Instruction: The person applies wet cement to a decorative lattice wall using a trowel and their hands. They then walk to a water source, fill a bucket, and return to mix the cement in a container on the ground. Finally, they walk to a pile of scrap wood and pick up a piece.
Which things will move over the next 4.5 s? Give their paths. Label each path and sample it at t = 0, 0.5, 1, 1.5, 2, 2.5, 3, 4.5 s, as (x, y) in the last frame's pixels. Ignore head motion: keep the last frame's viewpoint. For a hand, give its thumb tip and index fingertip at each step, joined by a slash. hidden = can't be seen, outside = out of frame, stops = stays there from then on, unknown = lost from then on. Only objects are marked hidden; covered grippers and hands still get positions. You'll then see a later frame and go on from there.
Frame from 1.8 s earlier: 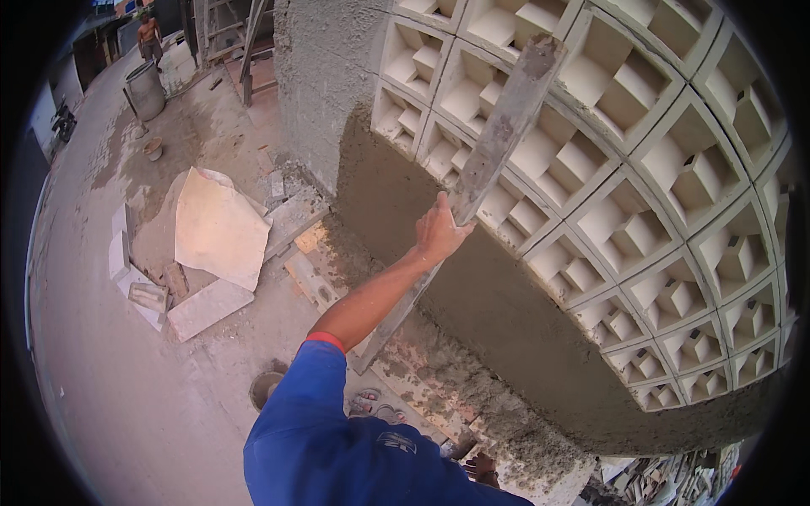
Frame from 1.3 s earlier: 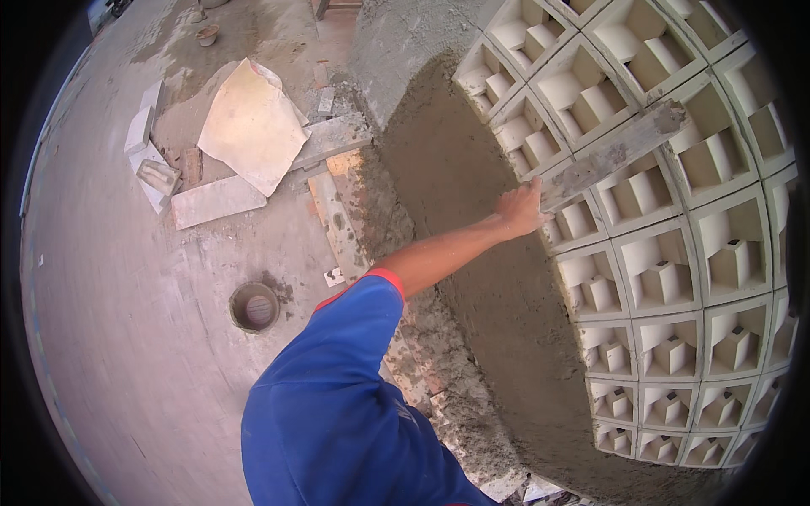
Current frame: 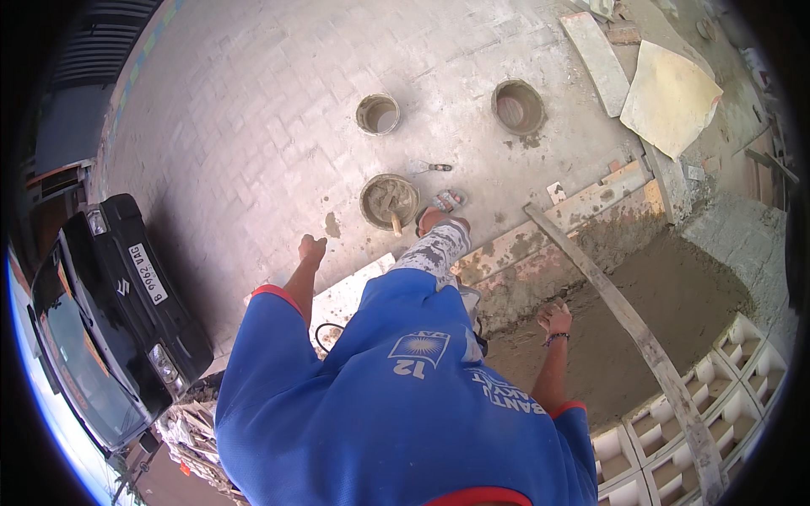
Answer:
white paint bucket with blue label: (377, 115) (377, 115) (377, 115) (377, 115) (377, 115) (377, 115) (377, 115) (355, 177)
left hand: (326, 238)/(316, 240) (366, 135)/(361, 136) outside (547, 3)/(540, 5) outside outside outside outside
right hand: (555, 306)/(552, 304) (521, 329)/(516, 333) (465, 265)/(459, 252) (472, 201)/(476, 207) (409, 85)/(408, 91) (482, 97)/(471, 103) (433, 87)/(428, 89) (348, 203)/(345, 202)

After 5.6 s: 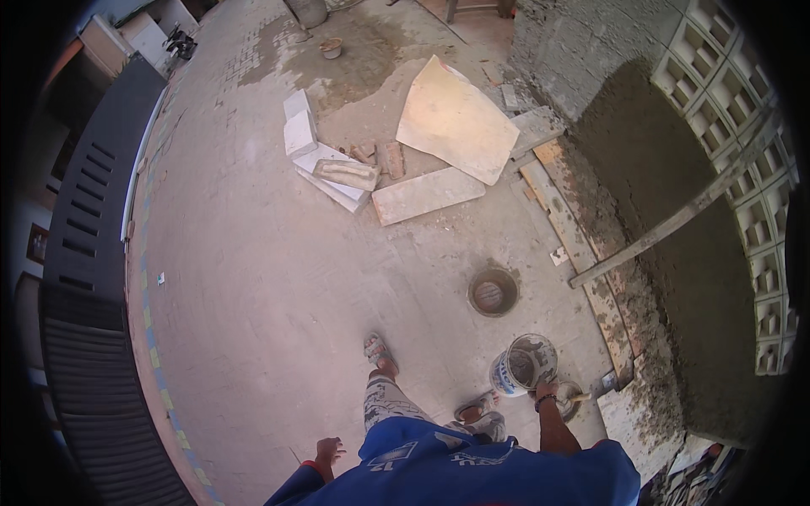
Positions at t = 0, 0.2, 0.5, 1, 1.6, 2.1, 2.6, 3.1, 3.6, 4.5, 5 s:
white paint bucket with blue label: (523, 367) (503, 319) (416, 242) (248, 158) (209, 106) (219, 68) (244, 34) (269, 20) outside (299, 6) (306, 17)
left hand: (346, 445)/(344, 442) (341, 441)/(339, 440) (252, 326)/(257, 326) (211, 170)/(212, 184) (199, 116)/(199, 111) (211, 76)/(210, 73) (234, 36)/(236, 35) (235, 58)/(233, 62) (237, 56)/(238, 59) outside outside
right hand: (545, 379)/(545, 377) (523, 319)/(528, 318) (424, 236)/(438, 228) (259, 152)/(265, 145) (221, 93)/(231, 91) (228, 58)/(231, 60) (252, 30)/(255, 29) (274, 13)/(276, 12) outside (304, 3)/(306, 3) (301, 22)/(305, 21)

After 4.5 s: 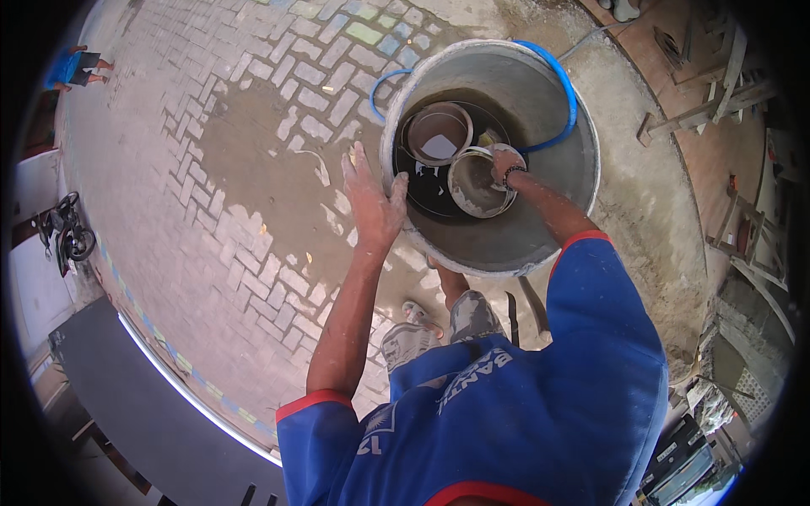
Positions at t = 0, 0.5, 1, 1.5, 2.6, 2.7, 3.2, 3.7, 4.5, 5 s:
white paint bucket with blue label: (482, 181) (480, 181) (482, 185) (473, 180) (518, 212) (537, 252) outside (484, 485) (449, 478) hidden
left hand: (398, 180)/(358, 153) (406, 186)/(364, 157) (404, 192)/(367, 160) (407, 187)/(370, 158) (424, 151)/(391, 130) (409, 163)/(378, 141) (320, 301)/(315, 295) (360, 315)/(357, 305) (581, 407)/(580, 403) (584, 426)/(585, 419)
right hand: (497, 164)/(495, 155) (461, 193)/(461, 177) (448, 187)/(467, 186) (459, 195)/(466, 192) (608, 206)/(620, 157) (668, 279)/(688, 215) outside (504, 499)/(514, 492) (445, 493)/(444, 490) (501, 489)/(502, 487)

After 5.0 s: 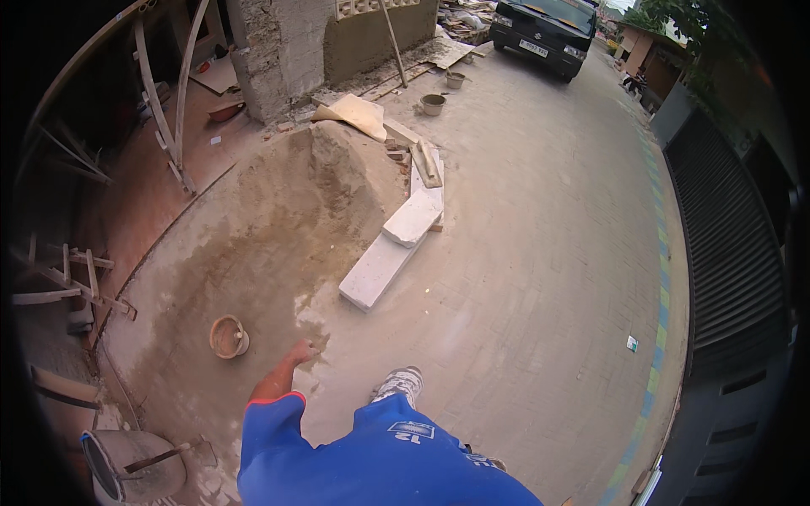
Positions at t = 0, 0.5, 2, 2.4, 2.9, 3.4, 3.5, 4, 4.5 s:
white paint bucket with blue label: hidden hidden hidden (519, 102) (470, 75) (440, 99) (434, 95) (449, 79) (473, 77)
left hand: (317, 351)/(312, 349) (382, 210)/(376, 211) (462, 107)/(456, 110) (476, 120)/(475, 124) (471, 94)/(470, 98) (533, 89)/(535, 91) (537, 85)/(539, 88) (538, 91)/(540, 96) (511, 87)/(512, 92)
right hand: (529, 424)/(524, 425) (562, 296)/(557, 298) (555, 129)/(552, 131) (524, 97)/(523, 100) (475, 74)/(476, 76) (442, 98)/(441, 98) (436, 95)/(436, 97) (452, 77)/(451, 79) (475, 77)/(475, 80)

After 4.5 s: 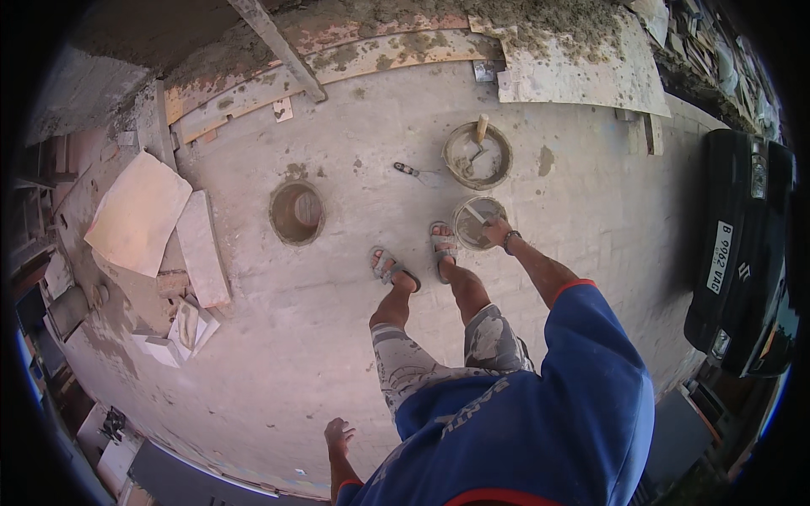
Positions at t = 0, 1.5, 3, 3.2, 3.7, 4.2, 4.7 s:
white paint bucket with blue label: (480, 223) (505, 221) stops
wooden-handled trowel: (481, 135) (494, 146) (483, 168) (489, 158) (481, 151) (471, 156) (473, 146)
left hand: (339, 419)/(337, 416) (477, 182)/(460, 172) (466, 172)/(454, 164) (459, 166)/(450, 158) (443, 160)/(434, 148) (442, 151)/(432, 143) (443, 153)/(435, 144)
right hand: (481, 230)/(482, 227) (518, 151)/(537, 153) (503, 181)/(504, 179) (500, 171)/(505, 171) (484, 157)/(487, 152) (485, 172)/(485, 164) (490, 158)/(491, 152)

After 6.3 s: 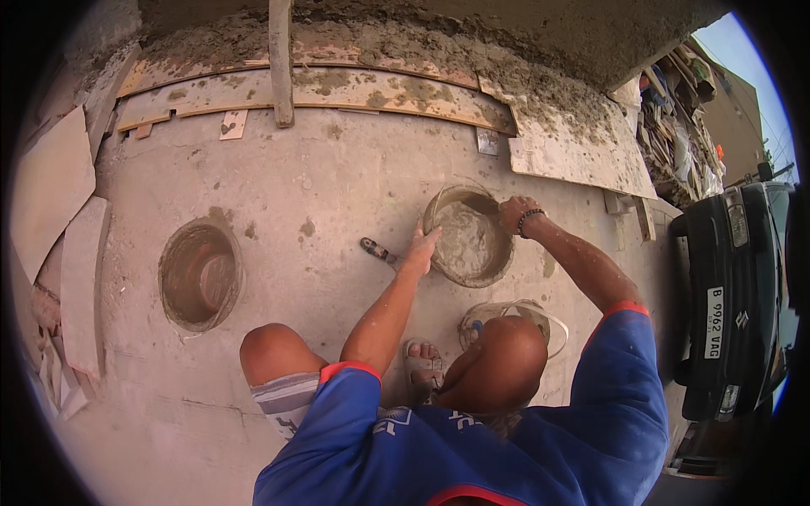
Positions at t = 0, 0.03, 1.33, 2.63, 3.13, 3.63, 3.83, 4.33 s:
wooden-handled trowel: (487, 206) (484, 209) (480, 206) (480, 244) (473, 246) (481, 257) (472, 237) (483, 211)
right hand: (507, 220)/(510, 217) (502, 224)/(505, 222) (497, 218)/(502, 215) (494, 248)/(499, 256) (487, 252)/(489, 253) (504, 267)/(504, 260) (486, 252)/(489, 246) (497, 227)/(500, 225)

